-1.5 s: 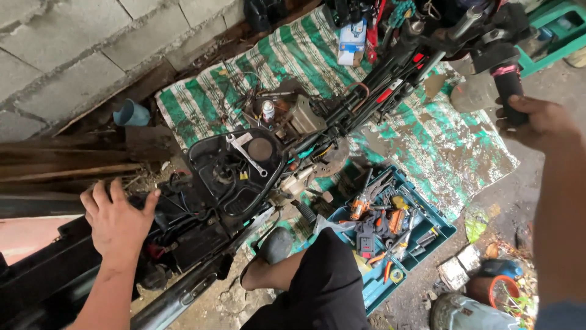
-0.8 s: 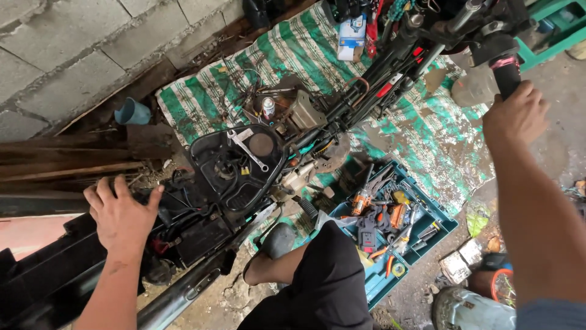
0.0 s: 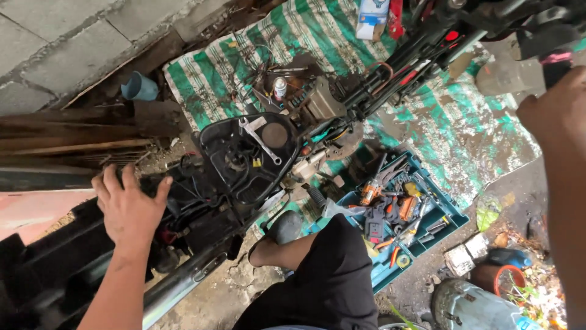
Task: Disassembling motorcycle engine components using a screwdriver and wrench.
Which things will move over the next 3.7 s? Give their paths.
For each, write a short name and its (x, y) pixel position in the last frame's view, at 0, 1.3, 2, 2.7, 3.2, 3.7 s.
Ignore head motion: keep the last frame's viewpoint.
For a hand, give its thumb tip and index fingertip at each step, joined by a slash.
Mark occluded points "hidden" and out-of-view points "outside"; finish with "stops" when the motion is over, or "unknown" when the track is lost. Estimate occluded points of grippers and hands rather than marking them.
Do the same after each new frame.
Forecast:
right hand: (530, 97)/(574, 78) (530, 102)/outside (540, 94)/(565, 90) (528, 104)/outside (529, 101)/(584, 70) (538, 110)/(573, 88)

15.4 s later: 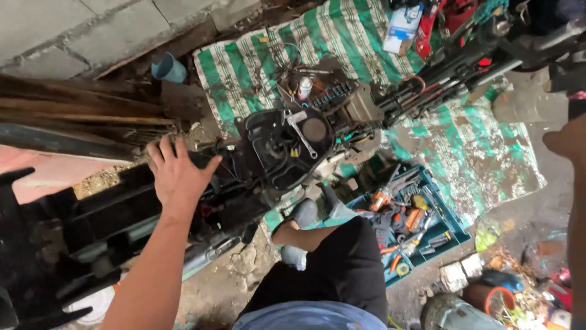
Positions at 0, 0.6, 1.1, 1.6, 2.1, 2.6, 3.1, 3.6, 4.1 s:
black handlebar throttle grip with red ring: hidden (583, 113) (577, 114) (582, 127) (580, 119) hidden hidden hidden hidden

